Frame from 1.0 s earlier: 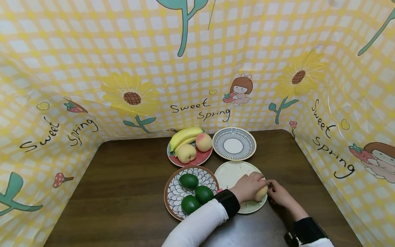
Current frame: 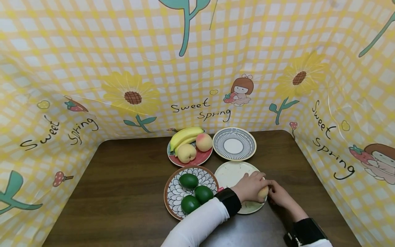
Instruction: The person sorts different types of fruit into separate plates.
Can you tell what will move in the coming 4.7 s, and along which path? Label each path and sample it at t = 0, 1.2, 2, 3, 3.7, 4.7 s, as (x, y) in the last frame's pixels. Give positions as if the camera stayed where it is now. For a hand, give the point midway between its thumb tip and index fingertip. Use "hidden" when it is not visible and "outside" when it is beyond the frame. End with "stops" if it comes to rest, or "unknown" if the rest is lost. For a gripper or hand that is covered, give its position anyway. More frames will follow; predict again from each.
peach: (186, 153) (186, 153) (186, 153) (191, 155) (188, 155) (225, 154)
left hand: (261, 190) (200, 139) (184, 143) (190, 154) (186, 152) (222, 154)

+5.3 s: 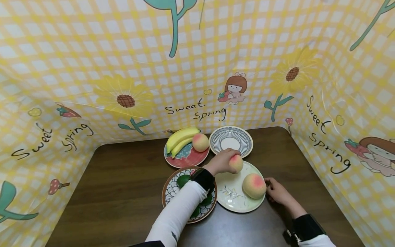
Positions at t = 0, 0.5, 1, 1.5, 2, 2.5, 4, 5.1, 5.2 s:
peach: (235, 163) (238, 166) stops
left hand: (232, 163) (235, 165) (237, 168) (238, 168) (239, 166) (221, 145) (200, 138) (200, 142) (201, 142)

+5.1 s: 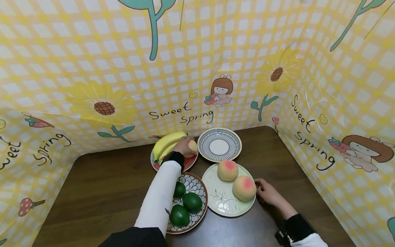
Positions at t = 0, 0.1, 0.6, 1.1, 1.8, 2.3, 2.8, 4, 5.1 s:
peach: (191, 146) (191, 146) (190, 147) (188, 148) (207, 156) (217, 173) (221, 186) (224, 192) (225, 191)
left hand: (189, 145) (189, 145) (189, 146) (186, 145) (206, 157) (215, 173) (219, 187) (223, 193) (225, 192)

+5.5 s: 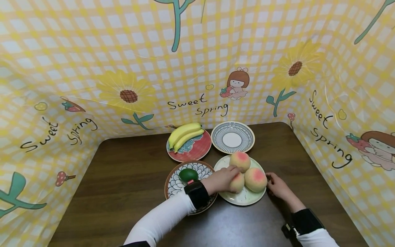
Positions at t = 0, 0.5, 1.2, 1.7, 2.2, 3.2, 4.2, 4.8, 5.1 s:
yellow banana: (183, 130) (183, 130) (183, 130) (183, 130) (183, 130) (186, 128) (186, 129) (186, 125) (196, 120)
left hand: (234, 179) (217, 160) (179, 138) (168, 130) (170, 128) (177, 133) (174, 133) (173, 129) (184, 123)
right hand: (258, 178) (258, 178) (259, 171) (256, 142) (242, 139) (244, 138) stops

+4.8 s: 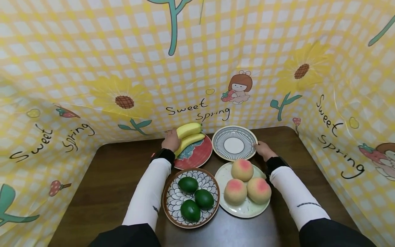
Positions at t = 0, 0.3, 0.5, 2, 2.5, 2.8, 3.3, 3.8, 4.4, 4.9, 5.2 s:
yellow banana: (186, 130) (196, 125) (205, 124) (238, 140) (241, 142) (241, 142) (241, 142) (240, 145) stops
left hand: (173, 134) (184, 128) (194, 127) (228, 143) (230, 147) (232, 147) (232, 148) (219, 140) (177, 141) (183, 147) (181, 147)

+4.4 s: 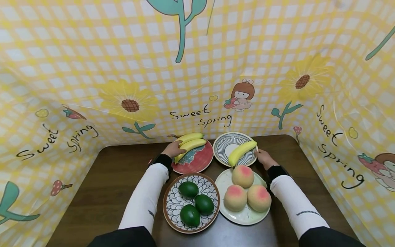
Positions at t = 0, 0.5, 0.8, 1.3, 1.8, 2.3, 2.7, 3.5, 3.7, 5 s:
yellow banana: (189, 145) (193, 147) (194, 146) (194, 147) (198, 143) (209, 140) (226, 143) (234, 142) (235, 146) (237, 145)
left hand: (179, 145) (185, 151) (183, 151) (183, 153) (187, 150) (200, 148) (213, 150) (224, 148) (226, 148) (226, 146)

